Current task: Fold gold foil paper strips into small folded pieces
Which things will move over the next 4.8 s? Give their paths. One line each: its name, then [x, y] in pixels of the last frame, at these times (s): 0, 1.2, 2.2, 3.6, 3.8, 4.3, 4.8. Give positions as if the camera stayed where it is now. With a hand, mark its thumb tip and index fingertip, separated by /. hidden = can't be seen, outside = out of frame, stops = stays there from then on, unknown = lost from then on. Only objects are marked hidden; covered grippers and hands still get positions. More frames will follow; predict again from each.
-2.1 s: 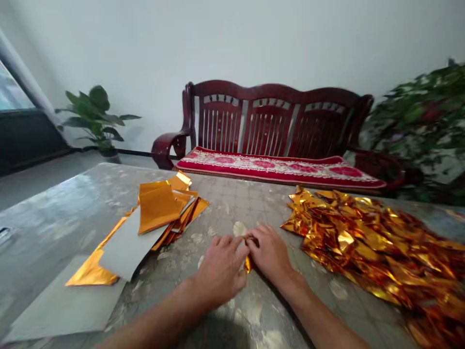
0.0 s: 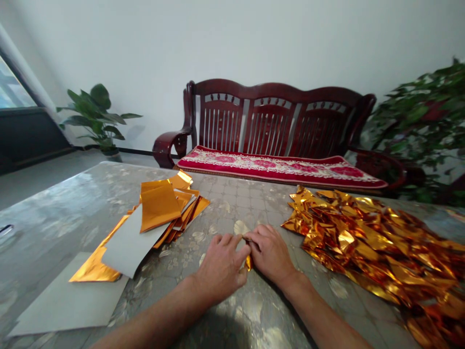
small folded gold foil paper: [248, 256] [249, 250] [240, 242] stops
left hand: [243, 266]/[249, 253] [247, 271]/[248, 269] [239, 262]/[247, 252] [241, 267]/[248, 259] [241, 267]/[247, 260] [240, 266]/[246, 261] [239, 265]/[249, 250]
right hand: [250, 239]/[244, 241] [258, 243]/[243, 243] [252, 246]/[245, 241] [260, 238]/[250, 237] [263, 236]/[254, 235] [261, 238]/[251, 237] [257, 240]/[253, 244]

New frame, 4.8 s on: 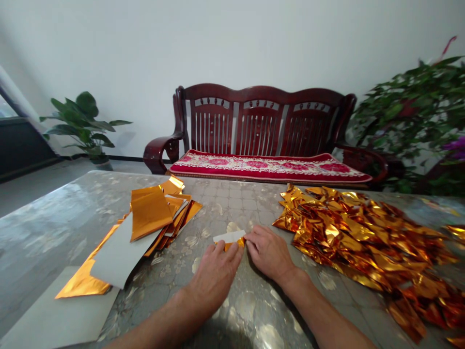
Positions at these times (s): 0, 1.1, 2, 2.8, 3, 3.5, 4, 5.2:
small folded gold foil paper: [232, 241] [233, 247] [232, 252] [233, 255] [233, 255] [234, 256] [233, 255] [238, 248]
left hand: [232, 265]/[242, 251] [223, 246]/[228, 227] [221, 246]/[222, 246] [222, 247]/[219, 254] [222, 250]/[218, 255] [221, 254]/[220, 257] [224, 251]/[221, 252] [233, 249]/[231, 253]
right hand: [249, 240]/[245, 244] [244, 244]/[238, 232] [246, 245]/[243, 246] [244, 246]/[238, 250] [244, 247]/[239, 251] [245, 251]/[240, 254] [242, 249]/[249, 255] [247, 243]/[247, 249]

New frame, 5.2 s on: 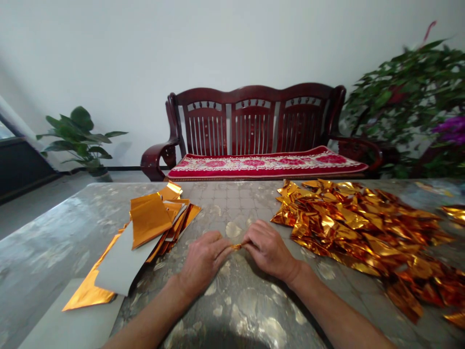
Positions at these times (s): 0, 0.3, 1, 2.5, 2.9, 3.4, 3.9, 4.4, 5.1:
small folded gold foil paper: [237, 247] [235, 249] [237, 246] [236, 255] [237, 259] [228, 242] [231, 234] stops
left hand: [232, 248]/[231, 252] [234, 252]/[231, 257] [229, 247]/[218, 255] [226, 229]/[230, 244] [233, 239]/[230, 244] [219, 227]/[218, 233] stops
right hand: [245, 241]/[246, 247] [237, 248]/[238, 246] [247, 236]/[245, 239] [233, 238]/[239, 254] [232, 243]/[240, 259] [237, 235]/[234, 238] [247, 229]/[242, 226] [251, 226]/[243, 219] [252, 222]/[246, 216]

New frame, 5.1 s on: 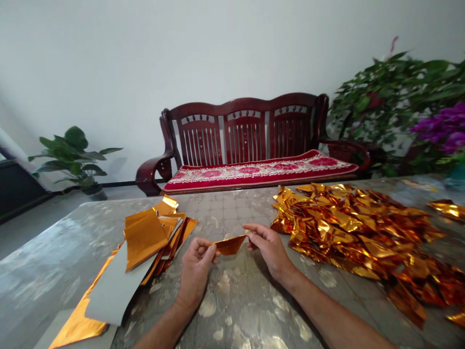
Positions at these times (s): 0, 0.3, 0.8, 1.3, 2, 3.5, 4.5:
right hand: [248, 233]/[243, 226] [245, 237]/[242, 230] [243, 238]/[242, 236] [241, 237]/[239, 242] [244, 235]/[247, 237] [245, 231]/[239, 229] [244, 233]/[244, 239]

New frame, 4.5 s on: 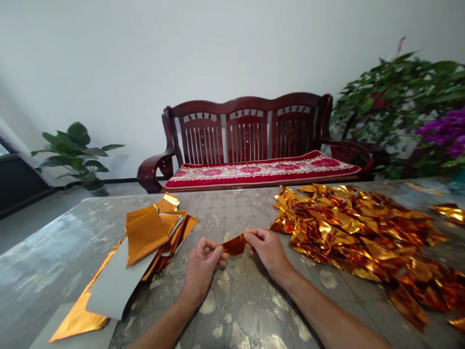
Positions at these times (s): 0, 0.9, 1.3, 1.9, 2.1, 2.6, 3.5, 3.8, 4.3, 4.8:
small folded gold foil paper: [234, 245] [226, 241] stops
left hand: [225, 245]/[219, 249] [222, 244]/[219, 241] [223, 246]/[220, 245] [222, 245]/[224, 241] [220, 243]/[222, 240] [220, 243]/[222, 242] [220, 245]/[222, 239] [217, 242]/[217, 240] [215, 241]/[215, 237] [221, 243]/[218, 237]
right hand: [244, 232]/[244, 238] [240, 248]/[235, 245] [239, 243]/[234, 243] [239, 243]/[232, 243] [239, 243]/[232, 247] [237, 243]/[232, 247] [238, 250]/[230, 243] stops

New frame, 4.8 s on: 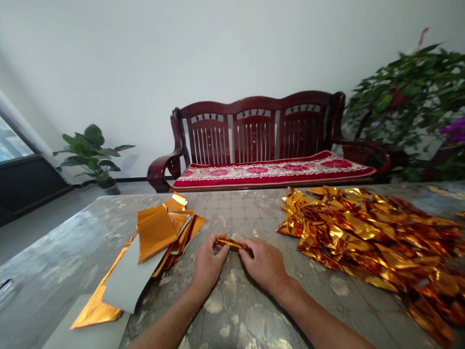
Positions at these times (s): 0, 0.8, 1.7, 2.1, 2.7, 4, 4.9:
left hand: [228, 244]/[225, 237] [225, 245]/[229, 240] [230, 241]/[231, 248] [230, 243]/[234, 244] [228, 243]/[235, 243] stops
right hand: [244, 249]/[239, 246] [244, 243]/[240, 248] stops

